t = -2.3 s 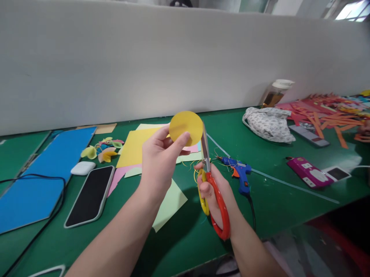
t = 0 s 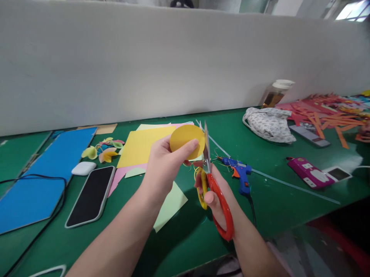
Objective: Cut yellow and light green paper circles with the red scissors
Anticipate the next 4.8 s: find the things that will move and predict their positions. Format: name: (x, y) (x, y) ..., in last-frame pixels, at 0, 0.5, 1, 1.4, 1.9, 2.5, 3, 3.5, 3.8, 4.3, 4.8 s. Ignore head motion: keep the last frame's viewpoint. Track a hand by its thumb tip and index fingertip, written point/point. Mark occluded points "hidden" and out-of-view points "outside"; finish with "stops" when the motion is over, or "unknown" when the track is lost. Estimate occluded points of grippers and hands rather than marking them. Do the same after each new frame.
yellow paper circle: (187, 141) (186, 140) (185, 139) (184, 138) (185, 138) (182, 136) (180, 134) (177, 132) (176, 130) (186, 136) (185, 136)
left hand: (201, 138)/(196, 142) (201, 139)/(196, 142) (200, 139)/(194, 142) (200, 139)/(193, 142) (200, 139)/(194, 143) (198, 137)/(192, 140) (194, 133)/(189, 138) (191, 132)/(185, 136) (189, 131)/(184, 135) (199, 139)/(195, 142) (199, 139)/(195, 142)
right hand: (207, 196)/(193, 167) (205, 194)/(193, 167) (203, 190)/(193, 168) (206, 197)/(193, 167) (202, 188)/(194, 168) (202, 189)/(194, 170) (200, 191)/(194, 171) (199, 191)/(193, 173) (199, 190)/(192, 173) (207, 194)/(194, 167) (207, 194)/(194, 168)

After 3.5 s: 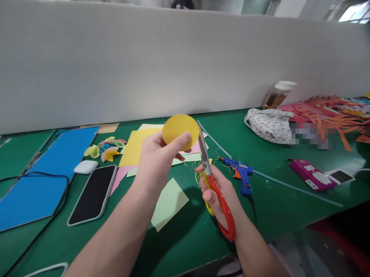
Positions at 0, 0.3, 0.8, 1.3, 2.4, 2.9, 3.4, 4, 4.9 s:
yellow paper circle: (180, 132) (179, 130) (189, 136) (188, 136) (188, 137) (188, 138) (188, 137) (185, 136) (182, 132)
left hand: (194, 132)/(188, 136) (192, 131)/(187, 135) (202, 139)/(197, 142) (202, 140)/(198, 142) (201, 139)/(196, 143) (201, 139)/(197, 143) (201, 140)/(197, 142) (199, 135)/(195, 141) (196, 132)/(191, 137)
right hand: (203, 191)/(195, 173) (202, 190)/(195, 173) (210, 194)/(196, 167) (210, 194)/(196, 168) (206, 186)/(191, 167) (199, 184)/(193, 164) (197, 183)/(193, 168) (198, 185)/(190, 172) (206, 192)/(195, 173)

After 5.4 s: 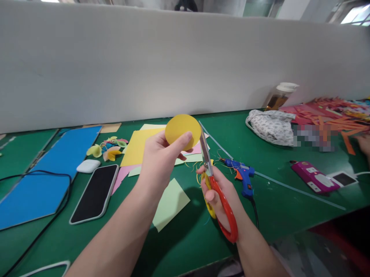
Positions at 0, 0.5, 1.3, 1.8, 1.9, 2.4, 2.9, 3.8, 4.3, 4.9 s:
left hand: (196, 132)/(190, 135) (194, 130)/(190, 136) (198, 137)/(196, 142) (200, 139)/(198, 145) (200, 139)/(198, 144) (200, 137)/(196, 144) (199, 136)/(195, 142) (195, 132)/(190, 137) (193, 131)/(189, 137) (197, 134)/(193, 142)
right hand: (206, 193)/(198, 175) (205, 194)/(196, 175) (212, 202)/(195, 169) (215, 198)/(195, 169) (214, 197)/(196, 169) (211, 197)/(196, 172) (208, 195)/(197, 174) (208, 193)/(197, 176) (206, 191)/(197, 176) (214, 206)/(195, 170)

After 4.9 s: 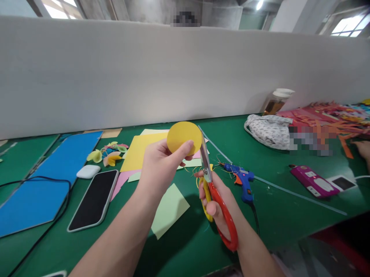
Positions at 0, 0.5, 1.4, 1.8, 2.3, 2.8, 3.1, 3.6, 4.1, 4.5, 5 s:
right hand: (213, 211)/(194, 176) (217, 208)/(196, 176) (211, 202)/(196, 178) (210, 204)/(196, 179) (209, 203)/(196, 181) (208, 205)/(195, 180) (214, 208)/(195, 176) (217, 206)/(196, 177) (213, 201)/(197, 179) (210, 202)/(196, 180) (209, 202)/(196, 181)

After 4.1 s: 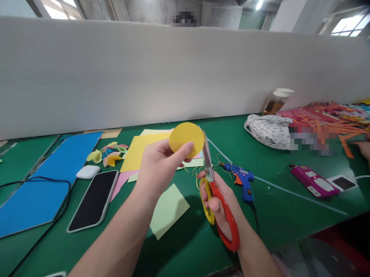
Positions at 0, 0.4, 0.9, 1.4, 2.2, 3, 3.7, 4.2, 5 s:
left hand: (194, 144)/(193, 150) (193, 141)/(189, 148) (189, 139)/(188, 145) (185, 137)/(185, 143) (194, 145)/(192, 150) (191, 143)/(189, 148) (189, 141)/(188, 147) (185, 139)/(186, 146) (194, 147)/(192, 153)
right hand: (213, 202)/(197, 179) (210, 202)/(196, 180) (209, 202)/(196, 181) (209, 204)/(196, 181) (212, 207)/(196, 179) (210, 204)/(196, 181) (207, 191)/(197, 182) (206, 196)/(198, 183) (215, 207)/(196, 178)

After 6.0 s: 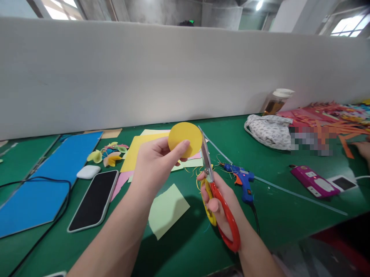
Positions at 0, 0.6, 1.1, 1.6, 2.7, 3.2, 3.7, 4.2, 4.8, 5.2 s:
yellow paper circle: (185, 139) (183, 138) (184, 138) (190, 143) (185, 141) (203, 162) (212, 170) (211, 171) (210, 170) (201, 154)
red and yellow handled scissors: (212, 185) (211, 185) (210, 185) (212, 185) (211, 184) (228, 178) (244, 175) (244, 174) (244, 174) (232, 175)
left hand: (190, 143)/(189, 149) (186, 140)/(185, 147) (186, 142)/(186, 148) (194, 147)/(194, 152) (189, 143)/(188, 149) (208, 164)/(205, 149) (199, 143)/(203, 144) (211, 167)/(207, 146) (215, 170)/(211, 145) (208, 157)/(197, 132)
right hand: (209, 201)/(198, 180) (209, 205)/(197, 183) (210, 209)/(195, 180) (218, 206)/(197, 178) (217, 205)/(197, 176) (217, 175)/(213, 167) (220, 175)/(226, 162) (221, 174)/(227, 161) (221, 174)/(227, 161) (219, 178)/(218, 163)

